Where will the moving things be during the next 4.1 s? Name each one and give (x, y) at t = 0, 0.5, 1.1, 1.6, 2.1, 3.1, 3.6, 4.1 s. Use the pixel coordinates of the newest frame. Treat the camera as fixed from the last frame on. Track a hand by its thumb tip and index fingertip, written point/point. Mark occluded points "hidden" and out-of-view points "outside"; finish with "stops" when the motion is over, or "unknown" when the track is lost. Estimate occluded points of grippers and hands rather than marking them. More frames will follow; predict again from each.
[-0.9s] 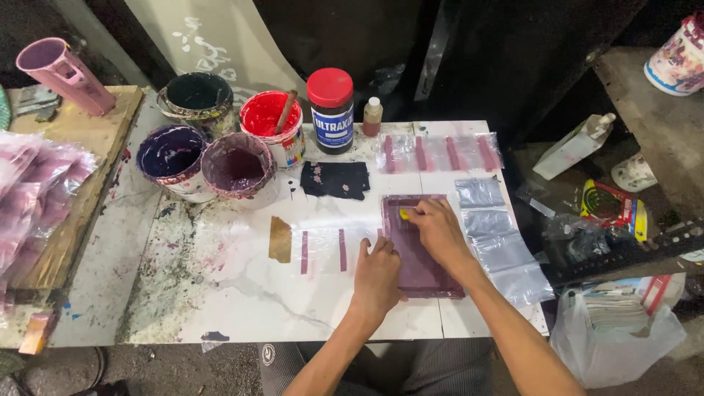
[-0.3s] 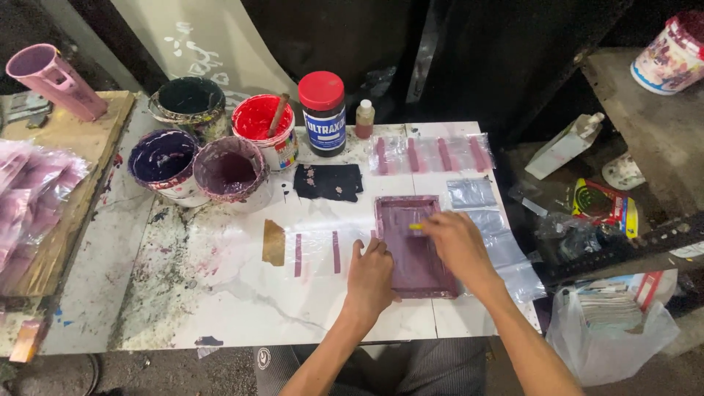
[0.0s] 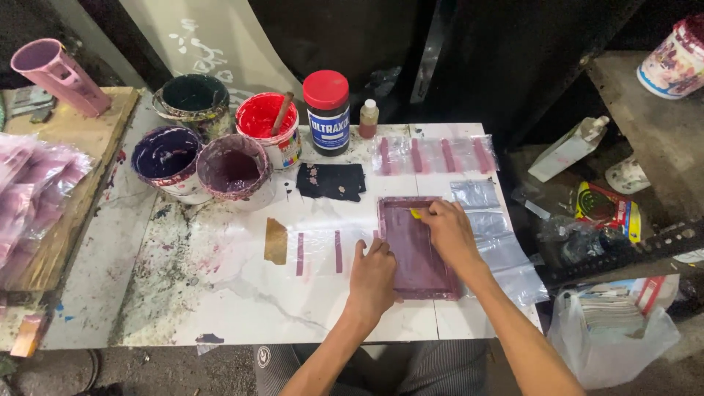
yellow squeegee: (418, 213) (426, 270) (408, 242) (407, 221) (416, 270) (421, 220) (418, 270) (409, 210)
right hand: (430, 217)/(423, 223) (450, 278)/(418, 272) (414, 249)/(409, 249) (416, 225)/(410, 231) (420, 281)/(410, 276) (433, 228)/(418, 228) (426, 281)/(415, 276) (413, 212)/(415, 213)

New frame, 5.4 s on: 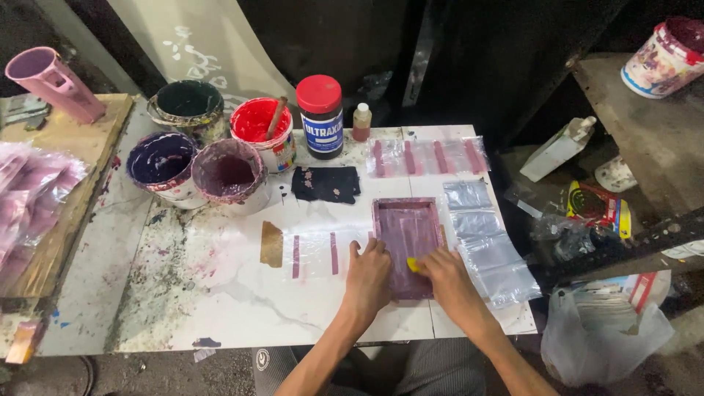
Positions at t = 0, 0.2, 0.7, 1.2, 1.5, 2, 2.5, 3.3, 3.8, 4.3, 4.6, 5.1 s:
yellow squeegee: (415, 264) (417, 272) (404, 238) (416, 281) (422, 234) (408, 204) stops
left hand: (393, 296)/(382, 266) (385, 284)/(382, 268) (396, 299)/(382, 264) (397, 301)/(382, 267) (395, 304)/(385, 264) (398, 300)/(384, 259) (398, 298)/(380, 252) (347, 273)/(353, 274) (348, 272)/(354, 277) (348, 271)/(355, 278) (350, 270)/(354, 279) (365, 263)/(372, 251)
right hand: (428, 274)/(416, 268) (429, 282)/(412, 275) (434, 257)/(404, 241) (432, 287)/(411, 283) (427, 231)/(415, 234) (411, 208)/(401, 200) (438, 217)/(422, 194) (444, 274)/(443, 248) (442, 274)/(442, 246) (442, 274)/(443, 245) (443, 274)/(443, 244) (442, 270)/(451, 241)

